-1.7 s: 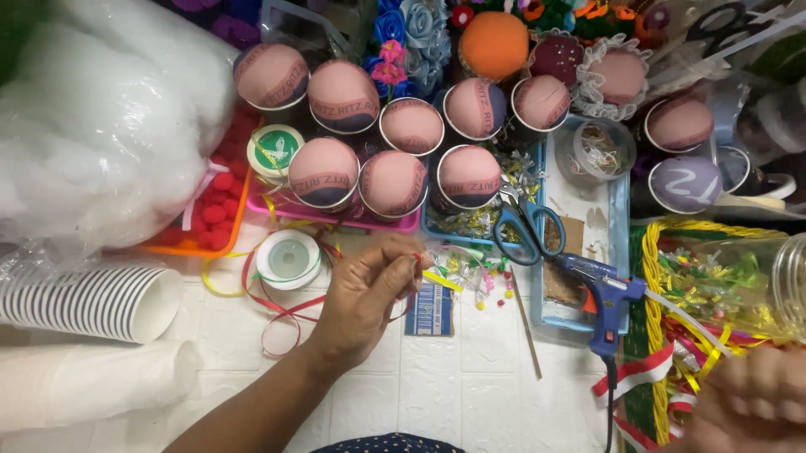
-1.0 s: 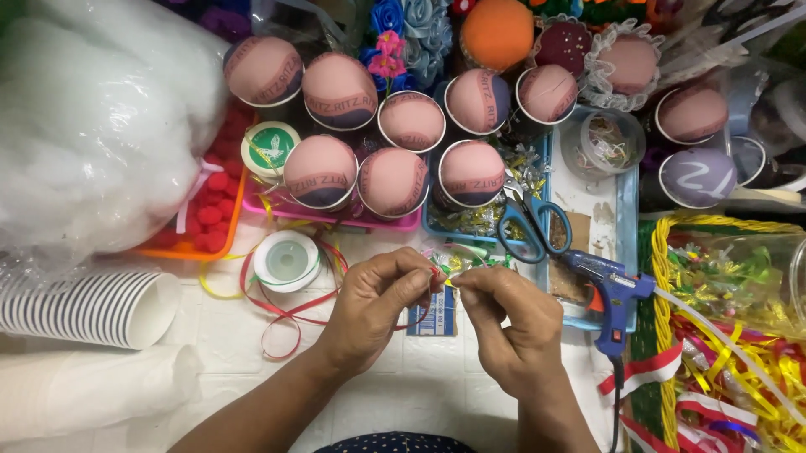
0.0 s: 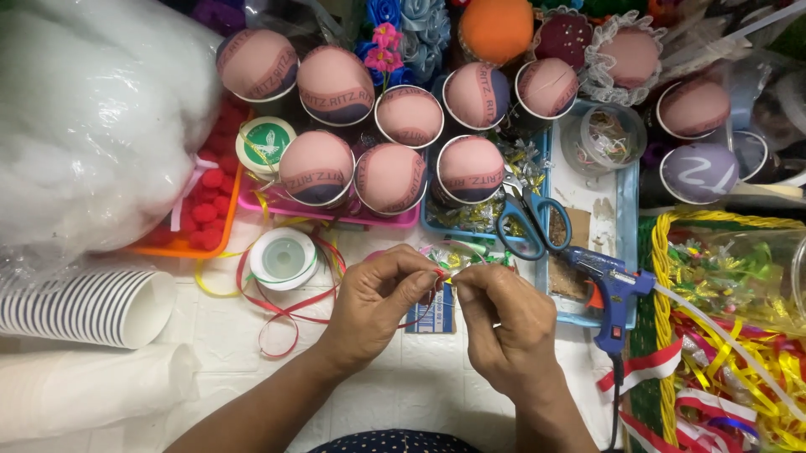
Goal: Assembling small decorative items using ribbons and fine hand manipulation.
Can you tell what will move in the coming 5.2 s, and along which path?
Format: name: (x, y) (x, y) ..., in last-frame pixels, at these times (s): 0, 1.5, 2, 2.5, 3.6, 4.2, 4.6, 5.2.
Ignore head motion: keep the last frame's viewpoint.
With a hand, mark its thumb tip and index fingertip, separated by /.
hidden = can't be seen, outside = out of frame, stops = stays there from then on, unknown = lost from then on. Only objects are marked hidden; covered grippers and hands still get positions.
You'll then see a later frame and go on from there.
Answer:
left hand: (430, 275)/(440, 280) (432, 277)/(442, 273) (429, 276)/(439, 265) (426, 270)/(437, 266) (416, 260)/(430, 260) (416, 262)/(428, 263) stops
right hand: (461, 285)/(457, 285) (456, 290)/(451, 289) (452, 284)/(446, 282) (448, 277)/(441, 276) (449, 281)/(441, 276) (442, 282)/(432, 286) (436, 284)/(432, 289) (437, 287)/(434, 294)

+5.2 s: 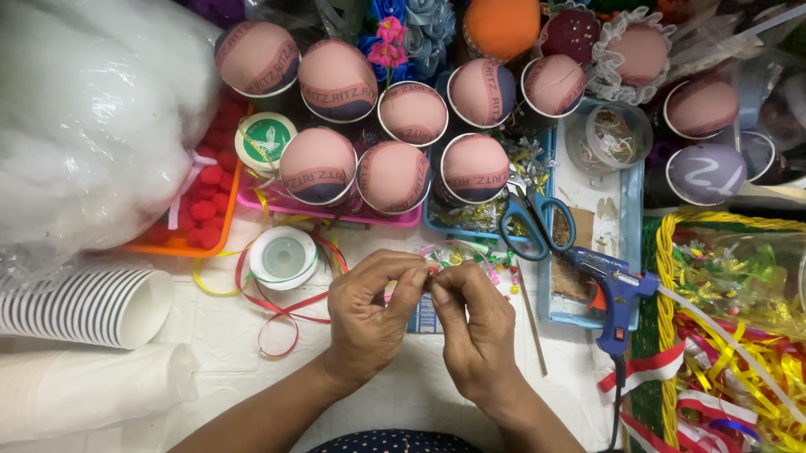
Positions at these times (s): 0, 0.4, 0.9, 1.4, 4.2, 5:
left hand: (419, 269)/(432, 270) (422, 271)/(433, 272) (423, 279)/(432, 275) (432, 279)/(438, 279) (429, 267)/(444, 285) (427, 268)/(431, 289)
right hand: (440, 289)/(437, 295) (441, 288)/(438, 296) (441, 290)/(441, 294) (461, 286)/(460, 268) outside (457, 287)/(454, 289)

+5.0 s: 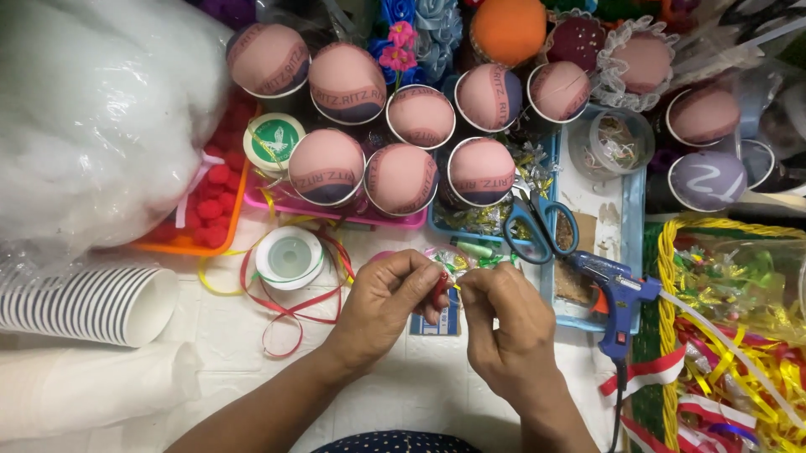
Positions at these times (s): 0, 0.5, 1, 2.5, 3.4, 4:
sewing needle with white thread: (455, 284) (451, 284) (449, 285) (464, 259) (469, 260) (429, 277)
right hand: (467, 287)/(464, 289) (467, 281)/(461, 290) (464, 281)/(458, 290) (472, 278)/(470, 296) (481, 273)/(479, 291) (461, 280)/(452, 260)

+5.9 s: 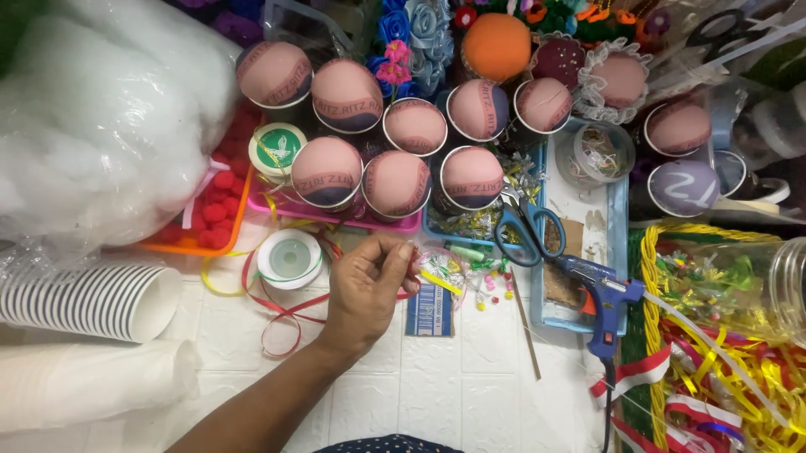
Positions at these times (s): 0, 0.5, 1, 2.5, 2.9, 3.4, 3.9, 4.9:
small folded red ribbon piece: (414, 255) (430, 275) (437, 285) (439, 290) (437, 286) (434, 280) hidden hidden
sewing needle with white thread: hidden (646, 343) (445, 288) hidden (441, 284) (436, 277) (449, 270) hidden
left hand: (408, 246)/(416, 260) (427, 266)/(438, 282) (429, 276)/(437, 288) (429, 286)/(436, 289) (425, 281)/(433, 283) (423, 277)/(432, 276) (437, 281)/(438, 285) (422, 259)/(428, 267)

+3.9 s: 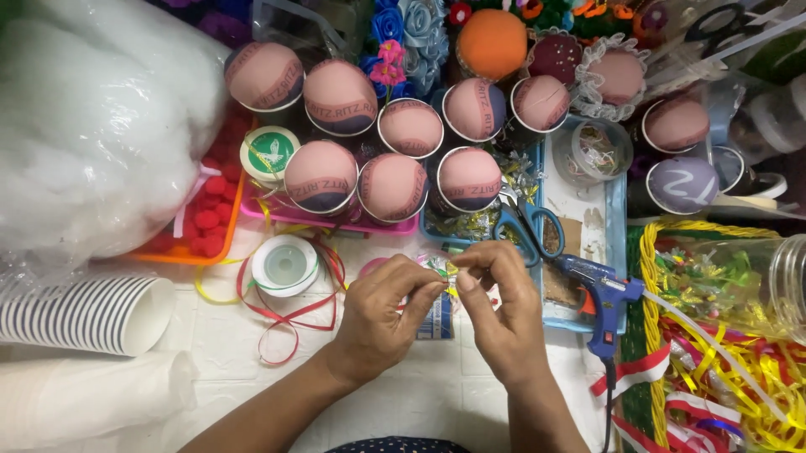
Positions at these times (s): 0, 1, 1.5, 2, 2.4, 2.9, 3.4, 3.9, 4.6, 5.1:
sewing needle with white thread: (450, 272) hidden hidden hidden hidden hidden hidden hidden (478, 293) (460, 299)
left hand: (438, 283)/(439, 287) (422, 262)/(429, 269) (446, 292)/(456, 306) (450, 297)/(449, 310) (451, 296)/(450, 310) (452, 301)/(458, 309) (450, 298)/(457, 306) (455, 300)/(459, 315) (443, 288)/(451, 297) (440, 284)/(448, 291)

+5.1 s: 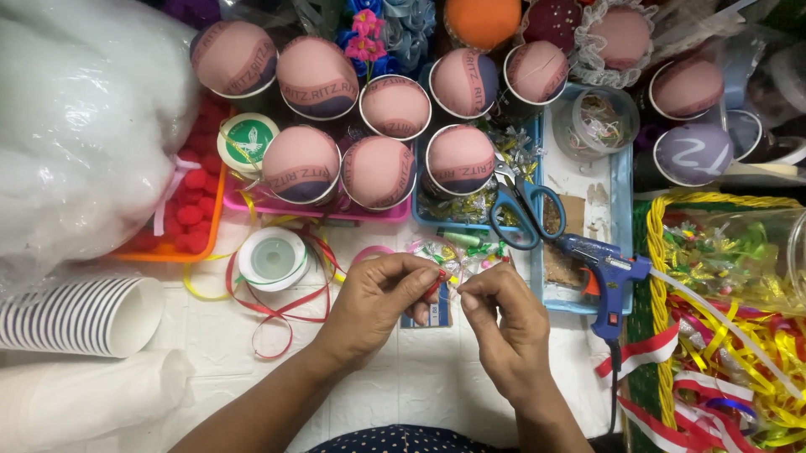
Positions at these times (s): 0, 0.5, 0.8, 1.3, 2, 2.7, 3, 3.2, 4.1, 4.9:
left hand: (432, 272)/(442, 279) (431, 274)/(442, 280) (433, 275)/(444, 283) (435, 275)/(445, 285) (436, 275)/(443, 286) (434, 274)/(441, 279) (440, 278)/(448, 285) (436, 275)/(443, 279) (440, 273)/(448, 273) (417, 256)/(424, 253)
right hand: (466, 296)/(462, 299) (469, 295)/(459, 291) (465, 295)/(456, 290) (463, 293)/(455, 290) (461, 292)/(455, 288) (454, 284)/(449, 282) (460, 285)/(461, 283) (462, 285)/(453, 275) (442, 268)/(441, 273) unknown

